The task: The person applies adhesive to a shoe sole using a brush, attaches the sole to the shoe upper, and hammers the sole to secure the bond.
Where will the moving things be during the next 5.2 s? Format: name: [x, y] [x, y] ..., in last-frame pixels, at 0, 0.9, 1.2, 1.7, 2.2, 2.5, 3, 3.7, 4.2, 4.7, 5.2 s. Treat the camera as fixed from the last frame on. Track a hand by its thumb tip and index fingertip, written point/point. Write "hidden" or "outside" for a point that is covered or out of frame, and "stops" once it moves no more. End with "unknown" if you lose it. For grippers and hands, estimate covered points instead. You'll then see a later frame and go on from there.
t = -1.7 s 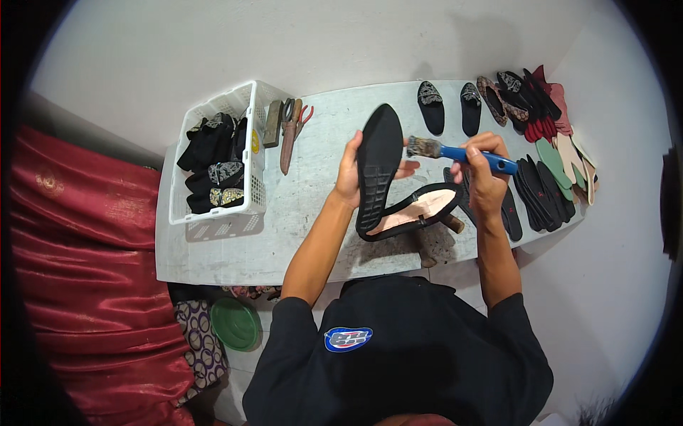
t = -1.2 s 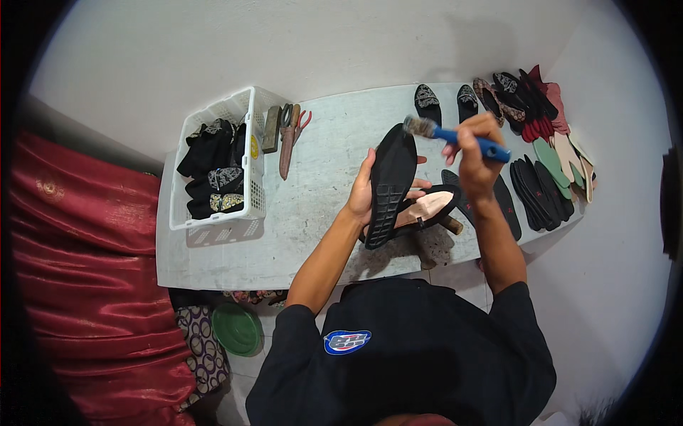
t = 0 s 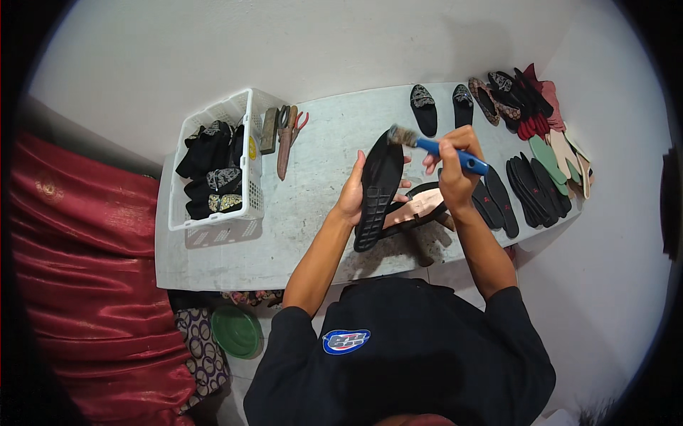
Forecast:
black rubber shoe sole: [379, 189] [377, 187] [374, 192] [372, 192] [377, 196] [376, 201] [378, 198] [380, 196] [381, 202] [384, 202] [385, 196]
blue-handled glue brush: [438, 149] [430, 154] [432, 161] [435, 154] [437, 158] [425, 193] [423, 202] [420, 188] [414, 197] [426, 190] [442, 167]
left hand: [357, 149]/[402, 151] [356, 150]/[396, 151] [356, 155]/[393, 154] [354, 153]/[392, 153] [359, 157]/[398, 158] [359, 158]/[394, 161] [358, 157]/[393, 159] [355, 158]/[391, 153] [357, 161]/[394, 158] [368, 159]/[398, 159] [367, 156]/[399, 157]
right hand: [440, 148]/[439, 155] [435, 154]/[435, 162] [435, 155]/[435, 164] [436, 152]/[436, 161] [437, 158]/[440, 165] [428, 185]/[432, 192] [426, 194]/[432, 200] [423, 188]/[427, 193] [419, 190]/[424, 196] [427, 184]/[431, 191] [438, 170]/[441, 177]

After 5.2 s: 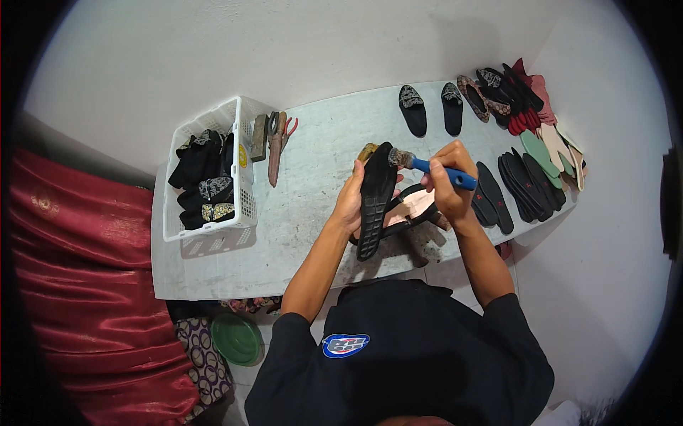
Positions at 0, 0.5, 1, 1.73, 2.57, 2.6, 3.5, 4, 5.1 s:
black rubber shoe sole: [376, 199] [372, 194] [372, 197] [373, 195] [379, 196] [377, 196] [377, 198] [369, 195] [366, 188]
blue-handled glue brush: [431, 168] [421, 175] [416, 188] [429, 175] [431, 194] [430, 195] [420, 195] [408, 186] [405, 208]
left hand: [355, 160]/[389, 160] [351, 156]/[384, 156] [354, 155]/[387, 158] [356, 150]/[387, 157] [365, 152]/[392, 163] [364, 152]/[392, 162] [360, 154]/[391, 160] [340, 154]/[386, 155] [337, 146]/[380, 145]
right hand: [427, 171]/[430, 178] [423, 175]/[427, 182] [419, 187]/[423, 192] [428, 171]/[433, 177] [438, 186]/[440, 192] [438, 188]/[440, 194] [424, 188]/[425, 196] [415, 177]/[419, 185] [411, 207]/[412, 215]

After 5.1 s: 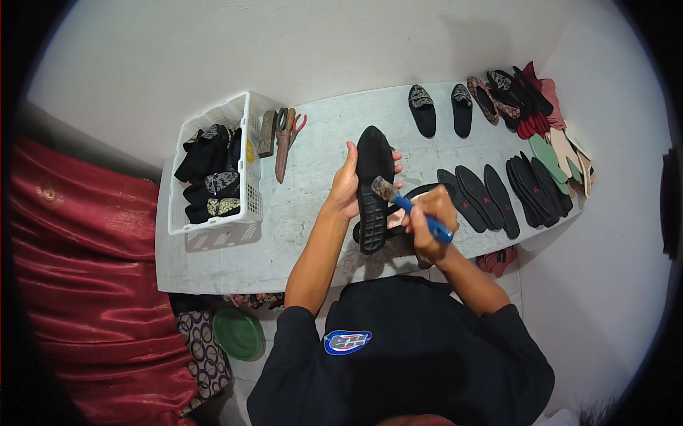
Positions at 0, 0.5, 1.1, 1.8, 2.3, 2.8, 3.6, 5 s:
black rubber shoe sole: [374, 187] [373, 180] [345, 179] [355, 186] [363, 181] [386, 170] [405, 202] [403, 214]
blue-handled glue brush: [412, 209] [415, 208] [402, 150] [390, 156] [392, 142] [389, 146] [386, 153] [386, 153]
black shoe upper with beige underside: [397, 217] [397, 217] [397, 217] [397, 217] [397, 217] [397, 217] [397, 217] [402, 230]
left hand: [345, 144]/[388, 145] [338, 139]/[385, 136] [301, 147]/[343, 135] [323, 153]/[364, 149] [344, 146]/[374, 143] [392, 158]/[380, 128] [366, 217]/[370, 208] [372, 248]/[367, 214]
right hand: [418, 208]/[418, 216] [421, 207]/[423, 212] [402, 144]/[408, 144] [386, 146]/[387, 150] [388, 120]/[393, 126] [384, 129]/[399, 142] [451, 169]/[450, 173] [439, 207]/[435, 183]

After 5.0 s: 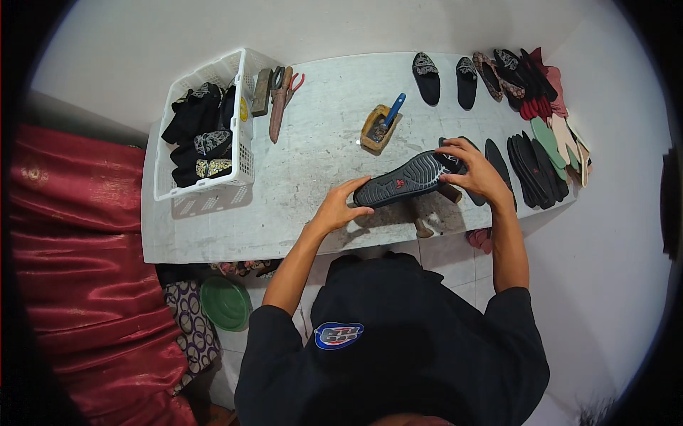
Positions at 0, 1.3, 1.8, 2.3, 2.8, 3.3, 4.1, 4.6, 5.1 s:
wooden-handled hammer: [449, 193] [449, 193] [438, 197] [475, 164] [460, 173] [487, 155] [472, 164] [467, 160] [455, 158]
left hand: [372, 214]/[369, 177] [375, 187]/[372, 179] [397, 208]/[386, 173] [375, 187]/[371, 177] [384, 194]/[380, 187] [381, 194]/[378, 190] stops
right hand: [446, 175]/[442, 150] [456, 149]/[447, 148] [428, 186]/[426, 176] [468, 172]/[469, 176] [454, 187]/[463, 185] [473, 172]/[484, 171] [467, 184]/[478, 184] [463, 178]/[473, 181] [452, 176]/[464, 179]

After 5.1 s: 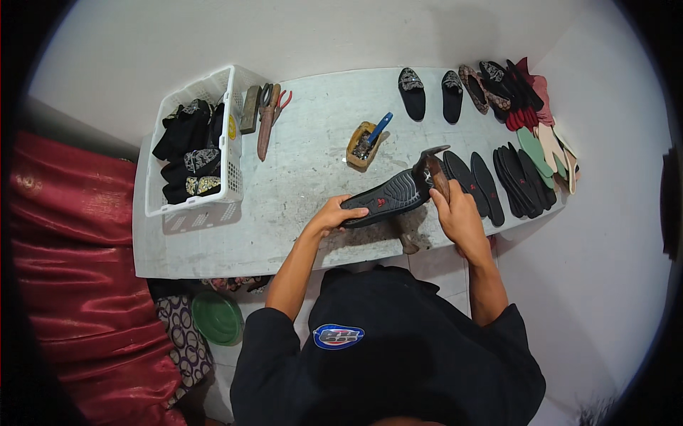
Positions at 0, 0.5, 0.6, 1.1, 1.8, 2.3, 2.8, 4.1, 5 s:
black rubber shoe sole: [390, 197] [388, 197] [389, 198] [388, 200] [404, 193] [410, 190] [419, 187] stops
black shoe upper with beige underside: [392, 212] [390, 212] [391, 213] [391, 215] [405, 211] [411, 208] [419, 204] stops
wooden-handled hammer: [438, 175] [433, 175] [441, 166] [428, 168] [425, 197] [434, 197] [439, 196] [445, 190] [446, 188]
left hand: [368, 211]/[364, 209] [367, 211]/[363, 209] [367, 212]/[363, 209] [367, 213]/[364, 209] [382, 208]/[376, 202] [390, 206]/[383, 199] [399, 203]/[387, 192] [388, 192]/[385, 196] [392, 193]/[386, 197]
right hand: [435, 192]/[447, 194] [430, 194]/[443, 196] [430, 189]/[443, 190] [420, 192]/[431, 191] [423, 211]/[434, 210] [436, 213]/[444, 214] [438, 208]/[448, 211] [444, 206]/[451, 210] [432, 211]/[439, 209]

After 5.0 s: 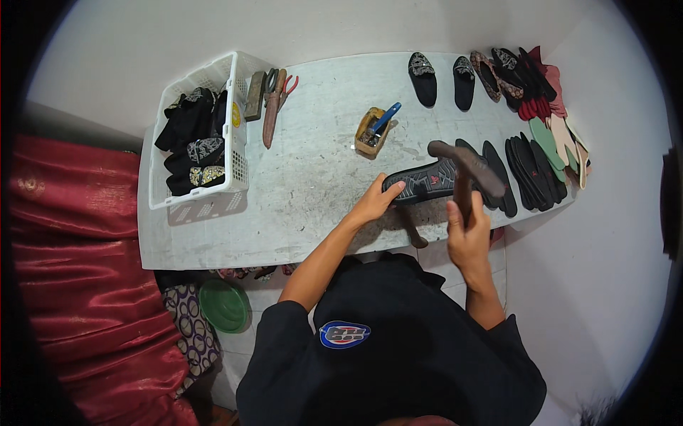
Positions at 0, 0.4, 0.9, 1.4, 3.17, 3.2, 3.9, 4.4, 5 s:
black rubber shoe sole: [432, 180] [431, 180] [432, 181] [432, 181] [430, 183] [430, 182] [423, 183] [417, 183] [404, 189]
black shoe upper with beige underside: [432, 196] [431, 196] [432, 196] [433, 196] [431, 197] [431, 195] [423, 199] [417, 200] [405, 205]
wooden-handled hammer: [463, 183] [453, 175] [474, 172] [474, 191] [454, 192] [462, 189] [456, 199] [448, 202] [457, 191]
left hand: [403, 182]/[397, 187] [402, 182]/[397, 186] [402, 184]/[397, 188] [401, 183]/[396, 189] [399, 184]/[396, 189] [399, 184]/[396, 189] [385, 190]/[385, 195] [378, 192]/[379, 196] [365, 197]/[367, 200]
right hand: [446, 204]/[453, 202] [441, 198]/[450, 202] [459, 198]/[465, 202] [461, 212]/[466, 216] [449, 214]/[456, 217] [455, 212]/[460, 215] [454, 215]/[462, 218] [448, 219]/[457, 221] [453, 208]/[461, 215]

